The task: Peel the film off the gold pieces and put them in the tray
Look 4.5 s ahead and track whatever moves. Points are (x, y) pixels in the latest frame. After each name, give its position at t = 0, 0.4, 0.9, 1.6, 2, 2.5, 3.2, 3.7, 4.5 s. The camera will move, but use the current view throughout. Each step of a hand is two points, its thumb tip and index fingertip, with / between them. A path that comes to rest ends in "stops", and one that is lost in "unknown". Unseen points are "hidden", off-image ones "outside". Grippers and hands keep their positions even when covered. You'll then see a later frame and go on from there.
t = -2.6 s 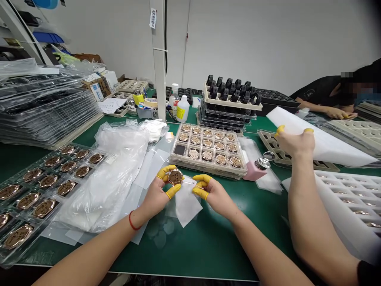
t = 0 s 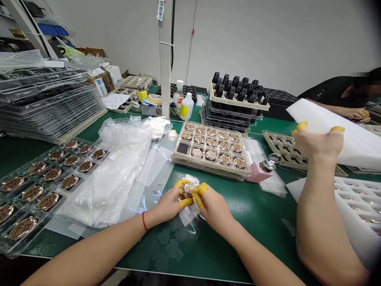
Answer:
rose-gold watch case: (188, 191) (189, 190) (188, 191) (188, 192) (189, 191) (187, 183) (183, 148) stops
rose-gold watch case: (225, 160) (225, 160) (225, 160) (225, 160) (225, 160) (225, 160) (226, 161) (228, 161) (187, 192)
small white card with yellow edge: (195, 191) (198, 184) (197, 186) (196, 188) (199, 185) (209, 182) stops
left hand: (194, 199)/(195, 185) (195, 199)/(196, 183) (196, 198)/(198, 188) (194, 198)/(196, 183) (195, 200)/(195, 183) (193, 196)/(189, 175) (192, 197)/(189, 182) (192, 193)/(190, 181) (193, 204)/(192, 184)
right hand: (196, 194)/(194, 195) (200, 184)/(196, 183) (197, 198)/(190, 200) (197, 193)/(198, 195) (203, 185)/(204, 188) (190, 181)/(187, 172) (209, 149)/(208, 149) (244, 165)/(240, 160) (203, 181)/(201, 181)

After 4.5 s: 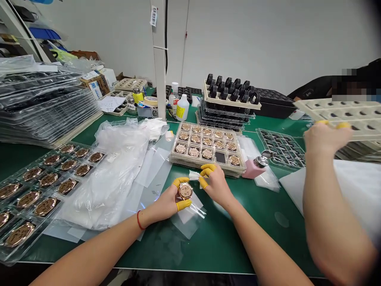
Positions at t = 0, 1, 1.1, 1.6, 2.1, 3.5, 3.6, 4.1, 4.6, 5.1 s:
rose-gold watch case: (185, 191) (184, 186) (181, 183) (183, 184) (187, 190) (187, 191) stops
clear plastic film sheet: (189, 218) (189, 211) (186, 209) (188, 214) (191, 214) (191, 218) (190, 219) (188, 220) (187, 223) (186, 220)
small white card with yellow edge: (206, 180) (206, 180) (206, 180) (206, 180) (206, 180) (205, 181) (203, 181) (201, 183) (198, 185) (194, 189)
left hand: (191, 202)/(190, 183) (190, 195)/(187, 178) (187, 191)/(184, 175) (189, 193)/(186, 175) (192, 199)/(191, 182) (194, 200)/(191, 184) (193, 201)/(191, 185) (195, 199)/(194, 187) (196, 203)/(196, 192) (194, 200)/(194, 188)
right hand: (200, 180)/(199, 179) (194, 184)/(189, 182) (198, 180)/(195, 174) (194, 189)/(195, 192) (192, 188)/(194, 193) (207, 188)/(206, 180) (207, 186)/(206, 185) (193, 192)/(190, 194) (201, 196)/(189, 193) (198, 197)/(195, 198)

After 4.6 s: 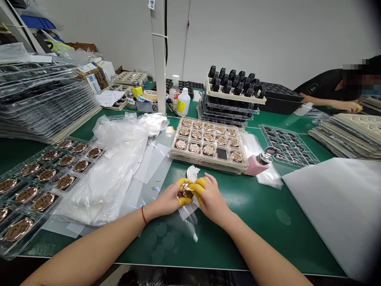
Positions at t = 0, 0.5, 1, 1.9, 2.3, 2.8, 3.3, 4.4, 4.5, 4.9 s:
rose-gold watch case: (187, 191) (186, 190) (187, 188) (222, 154) stops
rose-gold watch case: (236, 156) (236, 156) (236, 156) (237, 156) (237, 155) (187, 190) (185, 186) (176, 172) (175, 170) (179, 175)
clear plastic film sheet: (187, 220) (186, 217) (188, 217) (192, 212) (191, 213) (194, 225) (190, 211) (183, 194) stops
small white card with yellow edge: (198, 182) (194, 185) (198, 183) (213, 175) stops
left hand: (196, 200)/(196, 189) (194, 197)/(194, 184) (194, 198)/(194, 184) (192, 194)/(190, 174) (192, 193)/(191, 177) (194, 203)/(194, 175) (192, 195)/(189, 178) (184, 179)/(176, 166) (183, 177)/(174, 163) (184, 184)/(180, 167)
right hand: (201, 192)/(188, 190) (198, 193)/(195, 195) (202, 181)/(199, 179) (231, 148)/(227, 145) (236, 156)/(239, 156) (189, 186)/(185, 172) (198, 176)/(196, 176) (195, 182)/(194, 173) (193, 188)/(191, 176) (194, 186)/(192, 179)

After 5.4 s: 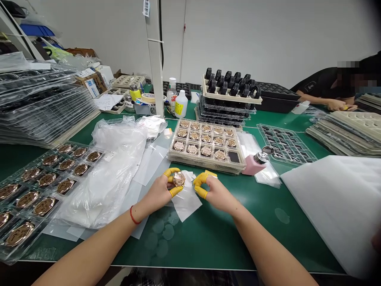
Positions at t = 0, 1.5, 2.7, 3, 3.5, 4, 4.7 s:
rose-gold watch case: (179, 180) (185, 189) (184, 188) (183, 189) (184, 188) (187, 189) (234, 155)
clear plastic film sheet: (183, 202) (188, 210) (186, 211) (186, 213) (187, 212) (188, 215) (185, 213)
small white card with yellow edge: (211, 175) (211, 175) hidden hidden (193, 193) (208, 180) (208, 180)
left hand: (183, 188)/(180, 172) (189, 197)/(188, 181) (191, 195)/(189, 182) (192, 197)/(192, 185) (193, 196)/(191, 184) (192, 198)/(193, 179) (188, 194)/(190, 179)
right hand: (197, 189)/(197, 191) (191, 187)/(190, 188) (194, 183)/(192, 185) (195, 187)/(187, 188) (201, 194)/(191, 195) (191, 185)/(190, 173) (232, 140)/(232, 139)

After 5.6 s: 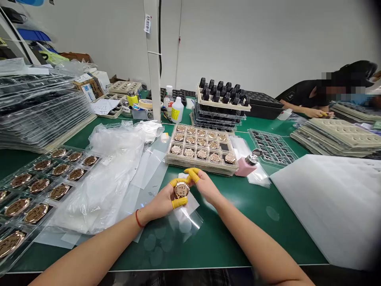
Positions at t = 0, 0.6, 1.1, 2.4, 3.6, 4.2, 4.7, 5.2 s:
small white wiping cloth: (183, 176) (185, 187) (191, 180) (185, 177) stops
small white card with yellow edge: (205, 182) (205, 182) (205, 182) (205, 182) (190, 188) hidden hidden hidden
right hand: (187, 174)/(182, 173) (187, 192)/(182, 193) (195, 181)/(192, 177) (188, 190)/(189, 193) (190, 191)/(189, 195) (192, 193)/(186, 192) (189, 201)/(184, 204) (193, 184)/(190, 180)

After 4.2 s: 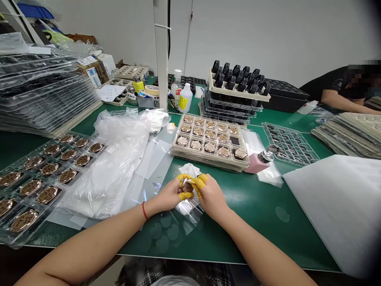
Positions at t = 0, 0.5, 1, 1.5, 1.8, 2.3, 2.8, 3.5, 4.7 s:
rose-gold watch case: (186, 188) (187, 184) (188, 183) (241, 138) (236, 140) stops
rose-gold watch case: (223, 137) (223, 137) (223, 137) (223, 137) (223, 137) (224, 137) (211, 150) (185, 181) (181, 175)
clear plastic film sheet: (189, 214) (186, 215) (189, 213) (188, 210) (186, 210) (187, 212) (190, 207) (192, 206) (188, 193)
small white wiping cloth: (189, 170) (189, 170) (189, 170) (189, 170) (189, 170) (189, 170) (189, 170) (196, 176) (193, 166)
left hand: (197, 195)/(196, 181) (194, 195)/(196, 181) (195, 191)/(195, 173) (192, 186)/(187, 169) (193, 187)/(194, 181) (192, 186)/(192, 189) (193, 188)/(190, 168) (193, 192)/(191, 175) (186, 184)/(184, 165)
right hand: (198, 187)/(191, 185) (194, 195)/(188, 197) (199, 177)/(195, 173) (244, 132)/(239, 128) (245, 143)/(244, 142) (228, 136)/(228, 136) (206, 152)/(210, 143) (195, 179)/(194, 179) (193, 186)/(190, 172)

